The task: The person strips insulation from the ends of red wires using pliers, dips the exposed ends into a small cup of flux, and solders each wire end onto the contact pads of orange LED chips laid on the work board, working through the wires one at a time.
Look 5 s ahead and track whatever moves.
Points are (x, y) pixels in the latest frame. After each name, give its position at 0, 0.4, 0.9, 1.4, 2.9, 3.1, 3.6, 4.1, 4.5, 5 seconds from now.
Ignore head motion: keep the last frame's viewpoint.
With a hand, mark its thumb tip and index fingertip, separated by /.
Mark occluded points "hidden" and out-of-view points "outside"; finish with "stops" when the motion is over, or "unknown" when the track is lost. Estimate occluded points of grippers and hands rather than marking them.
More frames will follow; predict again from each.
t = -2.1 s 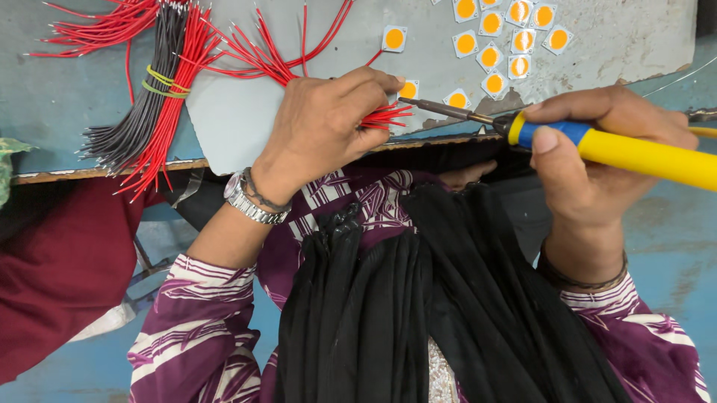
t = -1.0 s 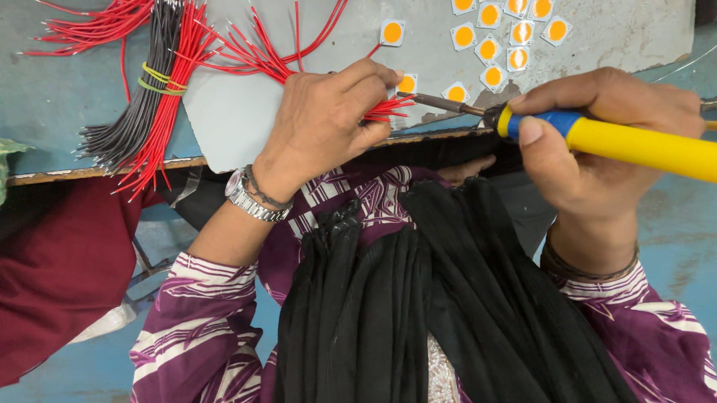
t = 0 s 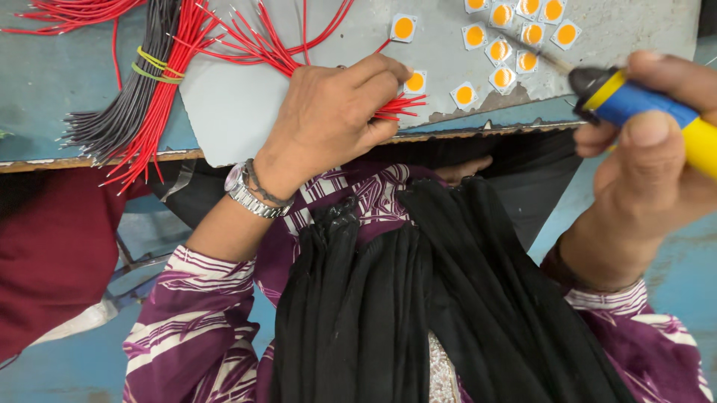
yellow and blue soldering iron: (650, 112) (535, 77) (492, 63) (486, 57) (614, 121) (597, 114) (637, 97) outside outside outside
loose bunch of red wires: (286, 63) (274, 67) (279, 63) (289, 63) (413, 97) (415, 97) (417, 98) (287, 66) (266, 67) (261, 61)
orange LED chip: (464, 95) (464, 95) (436, 94) (424, 90) (422, 93) (423, 94) (423, 94) (414, 59) outside hidden
left hand: (389, 121)/(383, 94) (383, 71)/(369, 52) (390, 83)/(385, 68) (387, 107)/(393, 94) (391, 107)/(392, 98) (391, 106)/(388, 99) (392, 106)/(387, 100) (383, 88)/(376, 75) (363, 40)/(353, 41) (342, 45)/(345, 34)
right hand: (642, 129)/(642, 86) (480, 116)/(504, 92) (434, 103)/(466, 73) (431, 96)/(463, 63) (631, 105)/(615, 105) (614, 101)/(608, 102) (672, 83)/(646, 86) unknown

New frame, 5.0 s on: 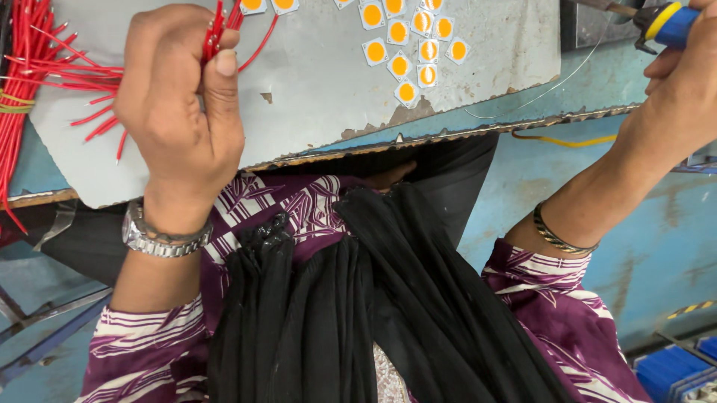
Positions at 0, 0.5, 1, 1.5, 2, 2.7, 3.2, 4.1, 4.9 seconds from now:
yellow and blue soldering iron: (686, 27) (683, 26) (681, 43) (684, 79) (535, 57) (404, 46) (388, 61) (512, 145) (492, 140)
loose bunch of red wires: (114, 81) (124, 92) (162, 96) (165, 94) (167, 90) (169, 85) (176, 80) (186, 83) (187, 83)
orange LED chip: (375, 52) (375, 52) (375, 52) (375, 52) (375, 52) (353, 87) (331, 101) stops
left hand: (220, 58)/(222, 46) (243, 45)/(226, 38) (289, 86)/(282, 74) (285, 103)/(278, 96) (293, 113)/(286, 103) (298, 115)/(295, 102) (302, 121)/(302, 100) (302, 122)/(307, 104) (304, 123)/(301, 108)
right hand: (705, 37)/(676, 19) (700, 34)/(678, 20) (707, 43)/(682, 29) outside/(675, 81) (570, 99)/(564, 32) (360, 99)/(377, 62) (355, 105)/(369, 70) (510, 138)/(526, 120) (478, 134)/(491, 121)

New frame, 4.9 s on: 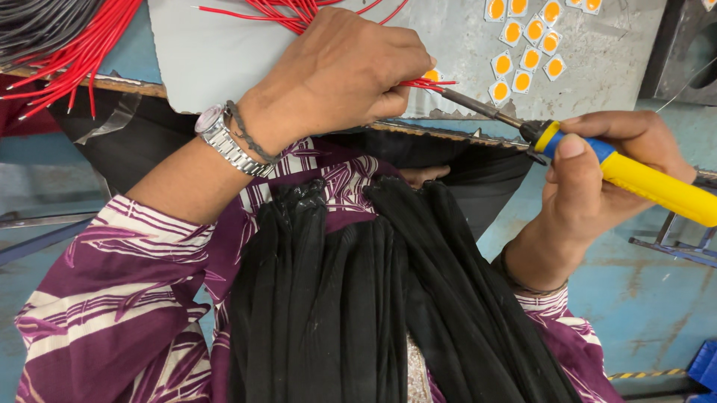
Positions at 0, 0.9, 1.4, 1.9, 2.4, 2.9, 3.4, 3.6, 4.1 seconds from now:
yellow and blue soldering iron: (583, 150) (582, 146) (617, 143) (578, 4) (516, 53) (504, 60) (501, 67) (498, 70) (587, 130)
loose bunch of red wires: (303, 16) (307, 19) (303, 15) (263, 10) (296, 10) (290, 3) (303, 3) stops
orange LED chip: hidden hidden hidden hidden (455, 75) (439, 79) (441, 80) (435, 83) (430, 83)
left hand: (396, 90)/(401, 73) (401, 90)/(402, 73) (399, 89)/(401, 72) outside (416, 62)/(419, 45) (407, 80)/(404, 67) (403, 89)/(418, 72) (402, 95)/(414, 71) (394, 91)/(400, 76)
right hand: (576, 140)/(582, 134) (584, 133)/(597, 129) (624, 129)/(630, 121) (540, 22)/outside (475, 74)/(507, 51) (443, 89)/(494, 69) (436, 92)/(493, 74) (433, 94)/(490, 76) (568, 149)/(615, 103)

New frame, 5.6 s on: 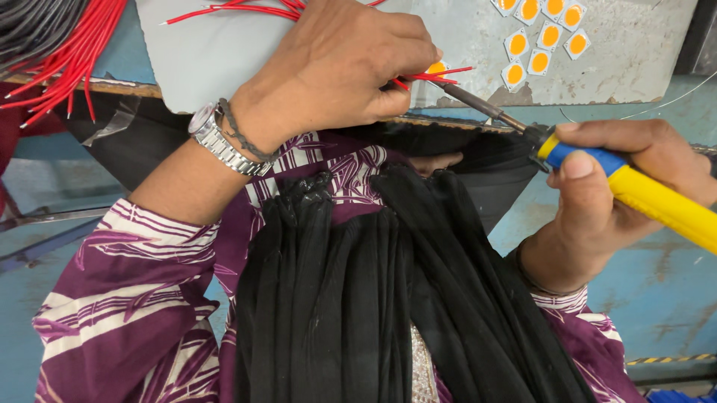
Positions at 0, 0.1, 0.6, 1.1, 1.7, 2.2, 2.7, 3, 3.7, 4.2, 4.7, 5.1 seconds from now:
yellow and blue soldering iron: (588, 163) (604, 159) (594, 153) (595, 153) (600, 149) (589, 151) (615, 151) (700, 130) (547, 52) (517, 56) (515, 55) (552, 93)
loose bunch of red wires: (296, 10) (296, 9) (300, 6) outside outside outside outside outside outside outside outside outside
orange LED chip: (435, 68) (436, 68) (435, 70) (437, 69) (436, 70) (436, 67) (436, 66) outside outside stops
orange LED chip: (506, 3) (506, 3) (506, 3) (506, 3) (506, 3) (506, 3) (506, 3) (506, 3) (474, 41) (448, 65) (447, 67) (442, 68)
left hand: (391, 83)/(412, 65) (390, 83)/(412, 68) (393, 87)/(411, 67) (401, 87)/(414, 66) (402, 87)/(416, 64) (402, 87)/(422, 60) (402, 87)/(415, 62) (403, 27)/(394, 4) (414, 59)/(424, 34) (414, 60)/(414, 49) (405, 88)/(405, 68) (405, 83)/(431, 56)
right hand: (580, 152)/(583, 137) (601, 152)/(597, 134) (588, 146)/(587, 129) (600, 149)/(596, 131) (591, 136)/(587, 124) (567, 139)/(571, 127) (604, 145)/(600, 131) (700, 152)/outside (504, 61)/(535, 46) (458, 77)/(506, 51) (450, 74)/(504, 46) (510, 89)/(557, 51)

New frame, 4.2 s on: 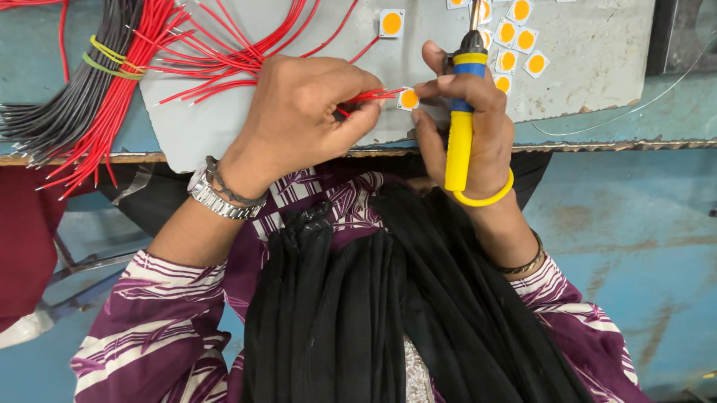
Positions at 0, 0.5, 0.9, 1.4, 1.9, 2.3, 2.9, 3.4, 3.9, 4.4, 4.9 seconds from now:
yellow and blue soldering iron: (467, 85) (461, 86) (503, 114) (624, 175) (547, 177) (537, 185) (558, 185) (534, 183) (558, 184) (649, 123) (532, 63)
loose bunch of red wires: (253, 65) (266, 68) (268, 67) (265, 68) (268, 70) (270, 73) (272, 71) (271, 71) (270, 70) (267, 66) (233, 70)
left hand: (373, 101)/(372, 92) (371, 125)/(367, 110) (371, 121)/(389, 96) (368, 120)/(382, 98) (366, 120)/(384, 101) (361, 122)/(380, 104) (363, 122)/(379, 105) (365, 120)/(380, 104) (369, 121)/(386, 100) (366, 114)/(375, 96) (353, 53)/(347, 34)
right hand: (422, 108)/(451, 84) (412, 107)/(443, 83) (466, 115)/(498, 78) (627, 173)/(635, 147) (527, 173)/(539, 146) (506, 175)/(520, 159) (532, 175)/(545, 146) (499, 174)/(514, 156) (531, 171)/(542, 149) (618, 152)/(655, 101) (495, 86)/(520, 56)

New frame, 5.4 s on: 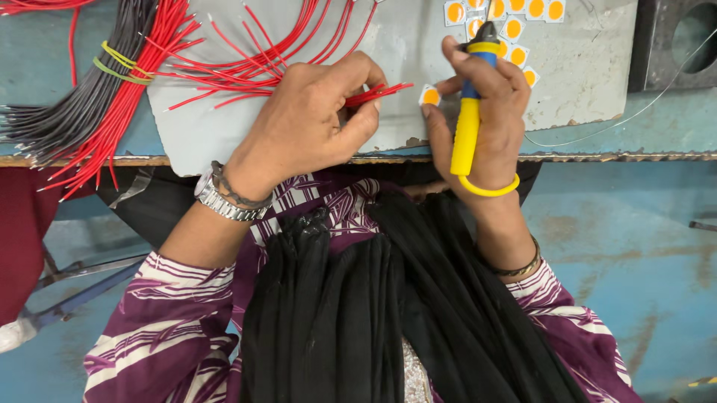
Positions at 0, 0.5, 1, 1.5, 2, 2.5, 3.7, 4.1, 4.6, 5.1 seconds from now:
yellow and blue soldering iron: (477, 73) (457, 86) (458, 90) (580, 123) (566, 172) (549, 162) (549, 170) (545, 173) (553, 177) (545, 173)
loose bunch of red wires: (273, 78) (273, 76) (282, 77) (278, 78) (278, 78) (278, 80) (284, 80) stops
orange LED chip: (430, 97) (411, 107) (408, 108) (404, 110) (402, 108) (405, 106) stops
left hand: (375, 105)/(372, 88) (374, 119)/(370, 108) (378, 132)/(381, 109) (373, 124)/(386, 103) (373, 124)/(386, 103) (372, 126)/(389, 101) (380, 138)/(379, 117) (384, 140)/(381, 117) stops
right hand: (428, 106)/(457, 65) (417, 116)/(441, 82) (418, 117)/(443, 83) (562, 149)/(598, 85) (563, 166)/(569, 147) (539, 156)/(542, 140) (531, 165)/(539, 147) (523, 168)/(533, 152) (533, 169)/(544, 146) (525, 165)/(534, 146)

